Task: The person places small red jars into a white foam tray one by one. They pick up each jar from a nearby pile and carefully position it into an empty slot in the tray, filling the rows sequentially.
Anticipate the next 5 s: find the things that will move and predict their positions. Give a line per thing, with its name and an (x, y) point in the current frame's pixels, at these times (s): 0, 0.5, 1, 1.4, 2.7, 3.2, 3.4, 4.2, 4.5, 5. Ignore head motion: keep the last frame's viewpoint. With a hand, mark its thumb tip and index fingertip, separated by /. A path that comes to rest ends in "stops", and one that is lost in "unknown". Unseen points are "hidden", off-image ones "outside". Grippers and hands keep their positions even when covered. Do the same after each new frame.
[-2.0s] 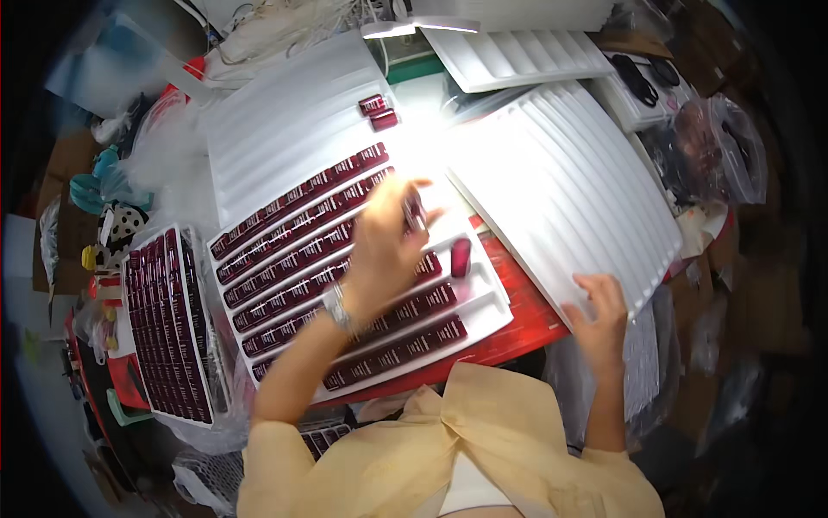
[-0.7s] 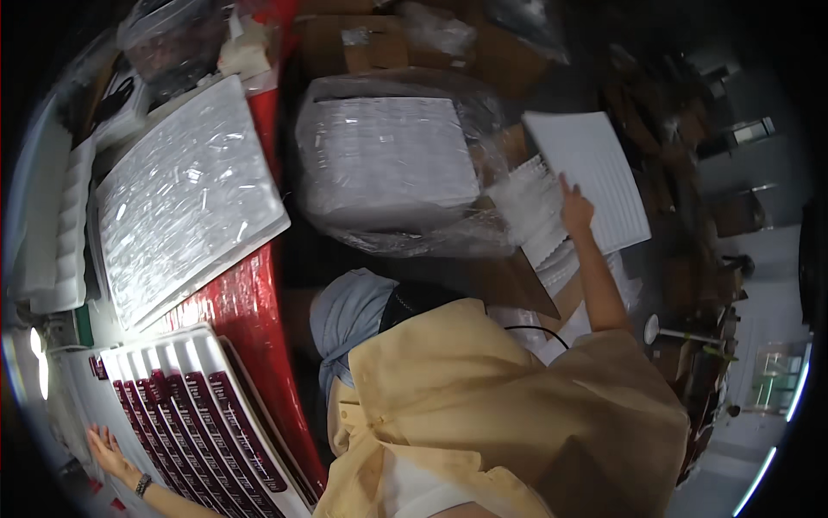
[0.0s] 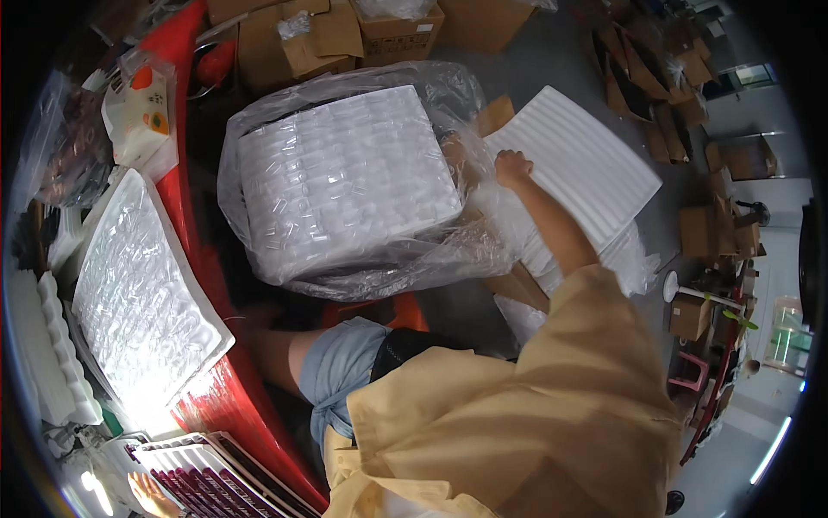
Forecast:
white ribbed tray: (578, 168) (577, 230) (563, 209) (551, 207) hidden hidden hidden hidden hidden hidden
small red jar: (186, 481) (186, 481) (186, 481) (186, 481) (183, 479) (154, 471) (195, 461) (215, 467) (222, 468) (222, 468)
clear plastic insert: hidden hidden hidden hidden hidden (93, 316) (99, 329) (206, 485) (212, 469) hidden
left hand: (129, 480)/(126, 471) (133, 479)/(131, 472) (119, 470)/(114, 461) (149, 486)/(144, 476) (189, 480)/(178, 480) (159, 465)/(153, 466) (209, 457)/(188, 457) (229, 484)/(214, 489) stops
right hand: (501, 174)/(502, 163) (497, 241)/(493, 230) (596, 216)/(623, 221) (548, 189)/(559, 180) (87, 255)/(91, 248) (83, 315)/(90, 325) (90, 329)/(94, 331) (199, 480)/(192, 478) (167, 440)/(168, 416) (152, 152)/(161, 136)

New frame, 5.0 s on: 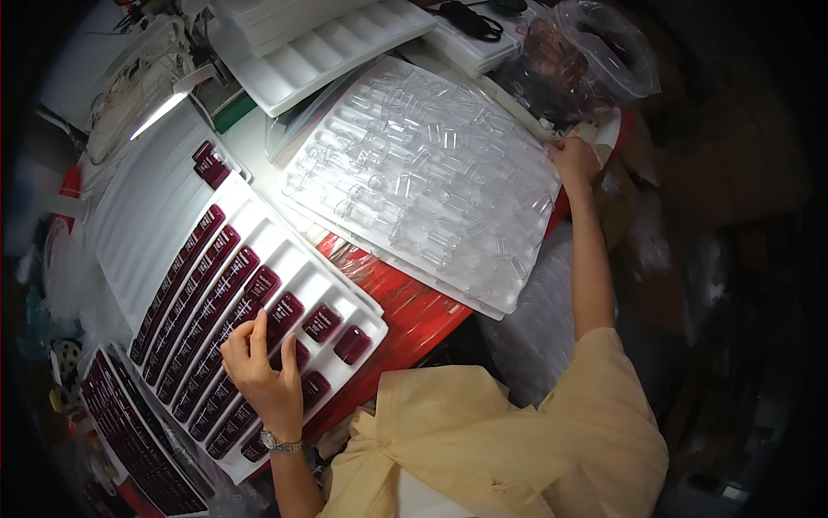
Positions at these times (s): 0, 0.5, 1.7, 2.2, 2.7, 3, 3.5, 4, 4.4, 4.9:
small red jar: (286, 310) (286, 310) (317, 314) (313, 323) (292, 299) stops
clear plastic insert: hidden hidden hidden hidden hidden hidden (312, 265) (334, 269) (338, 279) (337, 277)
left hand: (290, 339)/(267, 315) (284, 329)/(266, 312) (325, 335)/(293, 317) (327, 345)/(297, 318) (300, 324)/(277, 298) (272, 312)/(248, 288) (333, 259)/(317, 242) (291, 274)/(336, 278) (304, 285)/(338, 271) (318, 284)/(334, 272)
right hand: (547, 146)/(557, 149) (538, 130)/(548, 130) (298, 275)/(284, 281) (318, 330)/(301, 302) (494, 86)/(492, 81) (493, 80)/(493, 77) (333, 259)/(317, 252) (342, 287)/(329, 250) (342, 286)/(338, 255) (355, 273)/(341, 278)

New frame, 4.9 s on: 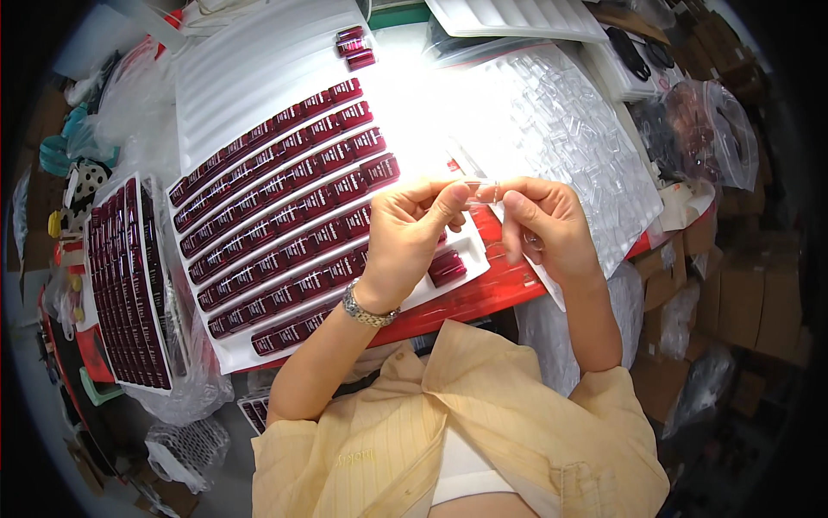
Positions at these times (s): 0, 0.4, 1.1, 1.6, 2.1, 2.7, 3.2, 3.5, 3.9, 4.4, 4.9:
small red jar: (380, 170) (380, 170) (380, 170) (380, 170) (380, 170) (380, 170) (405, 167) (397, 162) stops
small red jar: (367, 141) (367, 141) (367, 141) (367, 141) (367, 141) (367, 141) (367, 141) (367, 141) (393, 160) (383, 133) (383, 133)
small red jar: (356, 114) (356, 114) (356, 114) (356, 114) (356, 114) (356, 114) (356, 114) (356, 114) (356, 114) (357, 114) (406, 196)
clear plastic insert: (481, 193) (479, 197) hidden hidden (471, 261) (513, 211) hidden hidden hidden hidden hidden
left hand: (465, 189)/(475, 189) (468, 191)/(475, 192) outside (422, 495)/(438, 497) (411, 315)/(389, 254) (382, 185)/(373, 158) (406, 189)/(399, 159) (372, 155)/(359, 130) (396, 183)/(385, 156) (357, 128)/(347, 106) (401, 212)/(401, 170)
right hand: (502, 198)/(481, 196) (558, 166)/(558, 175) (496, 295)/(504, 284) (553, 263)/(533, 251) (485, 299)/(471, 244) (499, 166)/(480, 148) (443, 143)/(440, 140) (488, 123)/(490, 114) (407, 145)/(407, 108) (466, 69)/(454, 72) (400, 153)/(402, 140)

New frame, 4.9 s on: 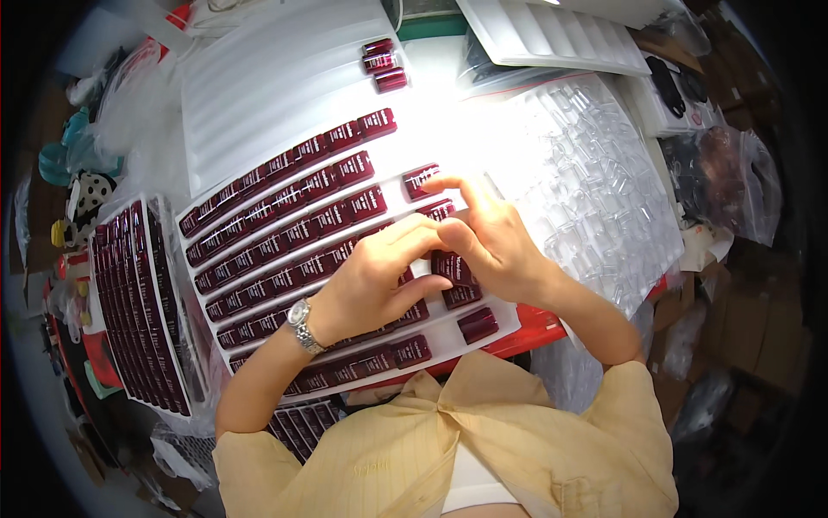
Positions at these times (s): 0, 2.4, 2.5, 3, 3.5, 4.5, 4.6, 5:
small red jar: (450, 267) (419, 147) stops
small red jar: (343, 136) (388, 211) (362, 154) (370, 128) stops
small red jar: (354, 168) hidden hidden (353, 169) (411, 193) (381, 160) stops
small red jar: (366, 203) (366, 203) (366, 203) (366, 203) (379, 206) (410, 212) (393, 209) (398, 191)
left hand: (440, 274)/(444, 232) (381, 225)/(390, 185) (358, 176)/(358, 149) (363, 183)/(355, 154) (412, 212)/(402, 181) (417, 233)/(397, 202) (406, 228)/(386, 198) (400, 217)/(388, 185)
right hand: (443, 211)/(443, 190) (421, 231)/(443, 227) (428, 144)/(434, 144) (444, 138)/(435, 137) (423, 206)/(424, 159) (437, 176)/(428, 174) (418, 202)/(410, 179) (512, 156)/(499, 148)

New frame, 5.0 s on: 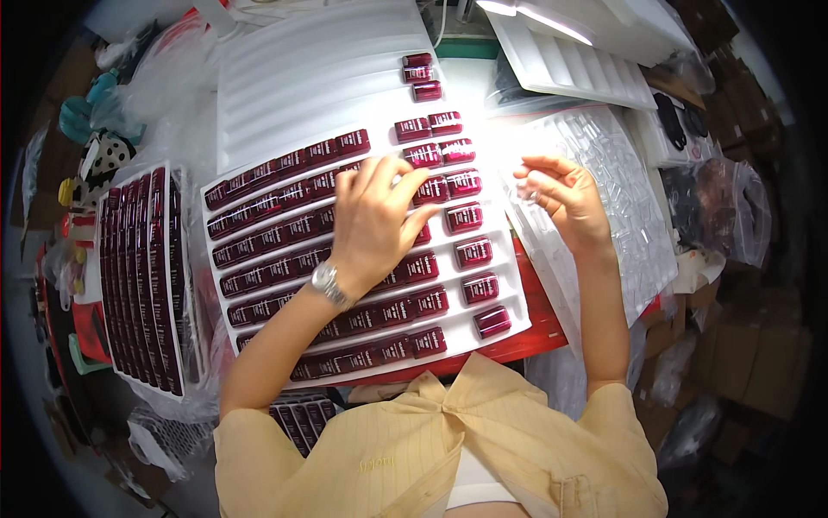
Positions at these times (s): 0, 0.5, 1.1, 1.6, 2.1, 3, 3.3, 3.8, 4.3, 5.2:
small red jar: hidden hidden (377, 240) (382, 243) (415, 254) hidden hidden (402, 234) stops
small red jar: hidden (370, 205) (370, 205) (370, 205) (370, 205) (398, 228) (412, 233) (394, 200) stops
small red jar: (360, 172) (360, 172) (360, 172) (360, 172) (360, 172) (360, 172) (360, 172) (391, 189) (424, 208) (386, 166)
small red jar: (352, 141) (352, 141) (352, 141) (352, 141) (352, 141) (352, 141) (352, 141) (352, 141) (352, 141) (373, 143)
clear plastic insert: (528, 190) (452, 227) hidden hidden hidden hidden hidden hidden hidden hidden
clear plastic insert: hidden hidden hidden hidden hidden hidden hidden (563, 199) (436, 198) hidden
left hand: (428, 214)/(421, 184) (442, 256)/(440, 231) (386, 254)/(376, 221) (385, 261)/(376, 232) (423, 270)/(402, 243) (395, 242)/(393, 216) (397, 250)/(396, 222) (365, 187)/(358, 158) (418, 228)/(411, 195) (363, 164)/(359, 139)
right hand: (534, 169)/(523, 162) (462, 259)/(454, 247) (546, 184)/(549, 171) (558, 171)/(557, 155) (447, 280)/(449, 244) (441, 234)/(442, 210) (494, 259)/(498, 196) (555, 193)/(563, 186) (464, 227)/(463, 184) (483, 137)/(486, 134)

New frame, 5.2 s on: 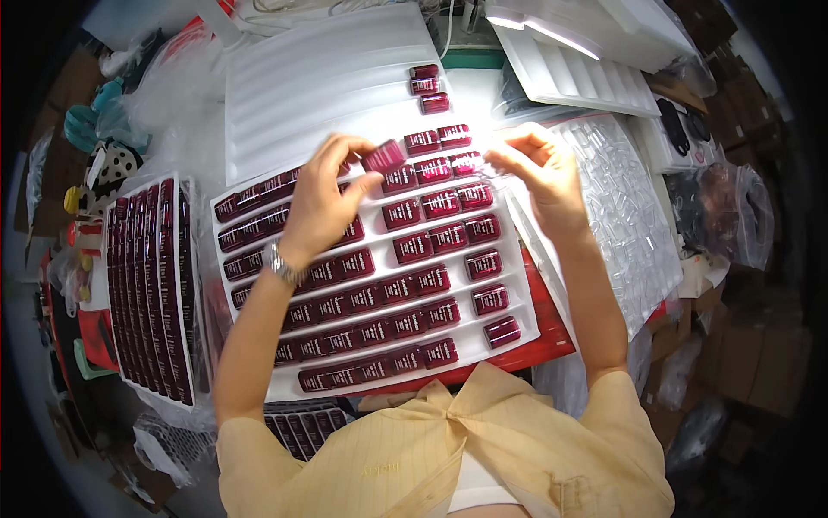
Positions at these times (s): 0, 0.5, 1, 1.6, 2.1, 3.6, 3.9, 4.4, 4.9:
small red jar: hidden hidden (328, 161) (345, 159) (355, 158) stops
small red jar: (337, 197) (337, 197) (337, 197) (337, 197) (354, 195) (341, 209) (358, 193) stops
small red jar: hidden hidden hidden hidden hidden (290, 178) (304, 180) (325, 182) (364, 189)
clear plastic insert: (489, 163) (410, 270) (401, 254) hidden hidden hidden hidden hidden hidden
clear plastic insert: hidden hidden hidden hidden (502, 172) (353, 194) hidden hidden hidden
clear plastic insert: hidden hidden hidden hidden hidden hidden (432, 167) (360, 166) (405, 169)
left hand: (373, 178)/(369, 152) (380, 176)/(374, 150) (339, 174)/(330, 149) (352, 168)/(346, 146) (359, 212)/(352, 183) (345, 220)/(319, 185) (340, 195)/(338, 182) (323, 196)/(315, 169) (364, 210)/(364, 177)
right hand: (493, 150)/(495, 148) (439, 214)/(456, 180) (418, 261)/(420, 246) (553, 164)/(553, 151) (514, 158)/(497, 156) (371, 191)/(368, 164) (430, 172)/(428, 147) (366, 174)/(376, 146) (412, 177)/(417, 174)

